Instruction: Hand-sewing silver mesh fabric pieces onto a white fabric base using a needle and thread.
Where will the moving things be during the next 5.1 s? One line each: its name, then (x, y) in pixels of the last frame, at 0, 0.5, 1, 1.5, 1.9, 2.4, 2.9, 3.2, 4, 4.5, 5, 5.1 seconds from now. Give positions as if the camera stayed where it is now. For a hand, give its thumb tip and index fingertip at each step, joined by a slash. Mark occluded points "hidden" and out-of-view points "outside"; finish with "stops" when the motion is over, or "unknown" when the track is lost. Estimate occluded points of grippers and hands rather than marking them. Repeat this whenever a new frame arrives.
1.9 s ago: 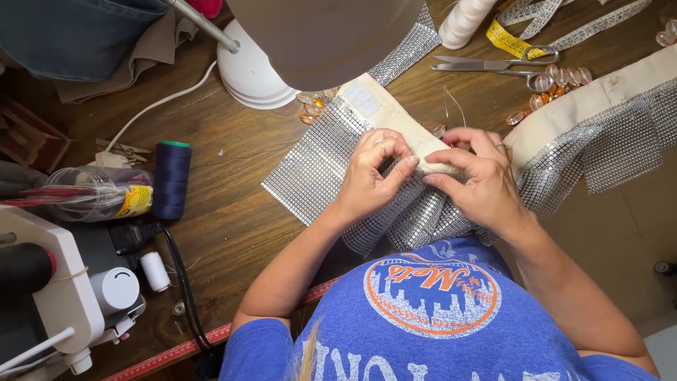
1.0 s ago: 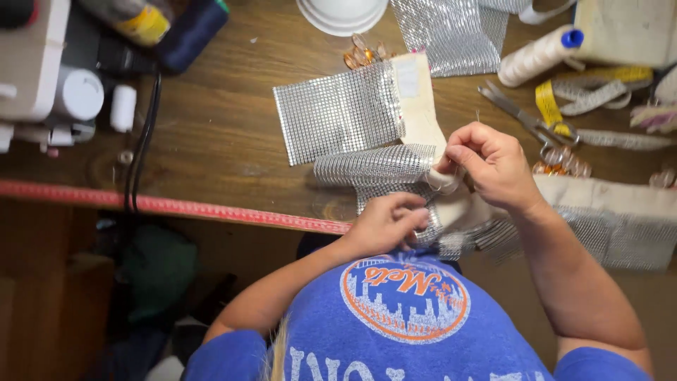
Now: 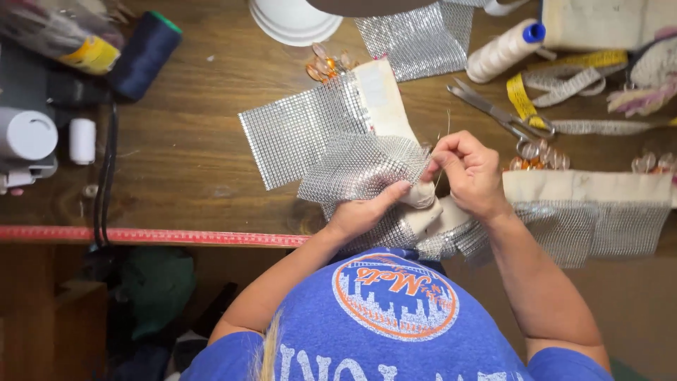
white fabric band with silver mesh panels: (420, 206) (419, 207) (409, 212) stops
sewing needle with white thread: (431, 162) (442, 161) (403, 186) (409, 201) (405, 204) (400, 188) (396, 205) (391, 226) (418, 174) (406, 185) (432, 170) (421, 167)
left hand: (406, 175)/(414, 172) (401, 184)/(421, 177) (401, 184)/(407, 177) (403, 178)/(403, 170) (389, 177)/(401, 170) (394, 178)/(399, 169) (385, 171)/(396, 168) (373, 170)/(388, 165) (398, 181)/(408, 176) (400, 181)/(403, 176) (394, 172)/(398, 173) (396, 169)/(401, 175)
right hand: (434, 149)/(433, 159) (448, 154)/(448, 157) (407, 184)/(406, 185) (414, 204)/(417, 208) (409, 213)/(406, 215) (405, 185)/(404, 184) (401, 204)/(404, 208) (394, 226)/(392, 227) (421, 181)/(421, 185) (414, 185)/(411, 178) (439, 169)/(430, 177) (451, 149)/(437, 159)

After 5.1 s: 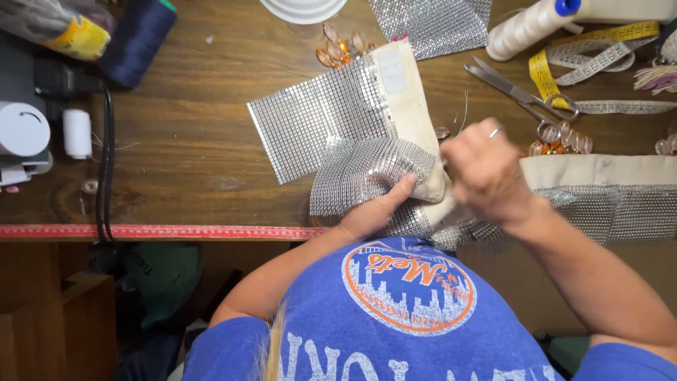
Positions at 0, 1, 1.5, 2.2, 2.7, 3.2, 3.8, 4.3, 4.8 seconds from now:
white fabric band with silver mesh panels: (429, 199) (424, 199) (422, 198) (423, 196) (415, 201) (417, 207) (414, 202) stops
sewing needle with white thread: (443, 155) (531, 82) (618, 62) hidden hidden hidden hidden hidden hidden
left hand: (419, 158)/(420, 163) (394, 179)/(393, 155) (389, 178)/(383, 153) (398, 178)/(403, 154) (357, 241)/(362, 217) (397, 172)/(386, 147) (383, 179)/(369, 178) (393, 176)/(396, 174) (391, 176)/(391, 172)
right hand: (477, 135)/(461, 146) (566, 72)/(544, 78) (671, 30)/(623, 64) (579, 131)/(579, 122) (408, 192)/(433, 161) (405, 196)/(432, 159) (410, 197)/(432, 162) (421, 192)/(441, 161) unknown

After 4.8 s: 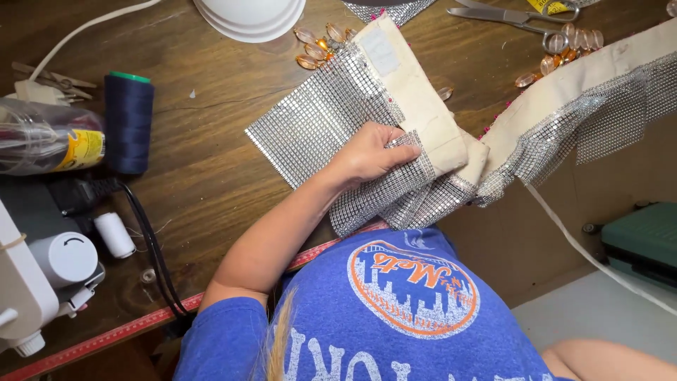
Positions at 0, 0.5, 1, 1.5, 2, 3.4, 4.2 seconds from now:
sewing needle with white thread: hidden hidden (426, 178) (426, 175) (425, 167) stops
left hand: (422, 157)/(418, 151) (425, 155)/(415, 143) (424, 157)/(413, 144) (423, 151)/(411, 139) (422, 146)/(408, 136) (420, 152)/(413, 159) (412, 151)/(413, 157)

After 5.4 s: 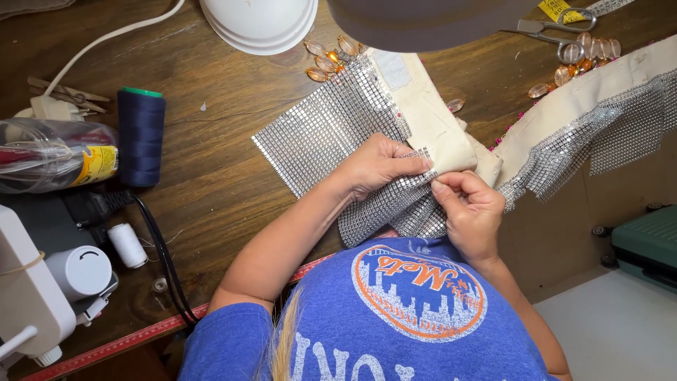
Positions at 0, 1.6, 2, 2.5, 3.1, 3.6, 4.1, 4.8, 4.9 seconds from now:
sewing needle with white thread: (432, 180) (518, 147) (489, 165) (463, 180) (440, 194) (442, 188) (438, 183) (432, 179) (428, 180)
right hand: (435, 182)/(435, 179) (571, 135)/(555, 140) unknown

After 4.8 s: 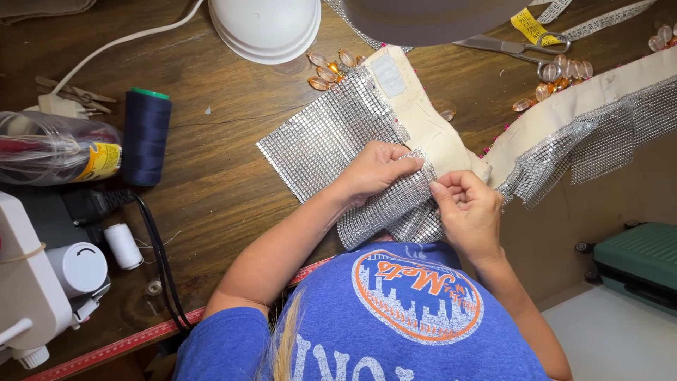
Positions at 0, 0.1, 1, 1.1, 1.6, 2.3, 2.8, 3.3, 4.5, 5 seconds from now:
sewing needle with white thread: (431, 181) (426, 182) (430, 182) (429, 182) (427, 175) (428, 172) (424, 171) (418, 167) hidden hidden
right hand: (439, 183)/(439, 184) (433, 185)/(435, 185) (430, 180)/(434, 182) (430, 180)/(433, 181) (429, 175)/(432, 176) (434, 173)/(439, 173) (425, 174)/(431, 161) (423, 161)/(432, 165) outside unknown

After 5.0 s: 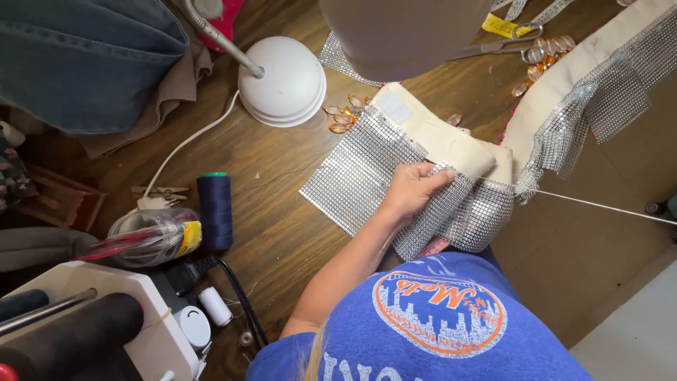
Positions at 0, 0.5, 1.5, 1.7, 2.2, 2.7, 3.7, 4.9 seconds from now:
left hand: (446, 180)/(443, 179) (438, 177)/(437, 183) (438, 173)/(438, 175) (439, 170)/(435, 175) (438, 166)/(434, 171) (446, 175)/(441, 175) (446, 172)/(444, 173) (436, 172)/(437, 171)

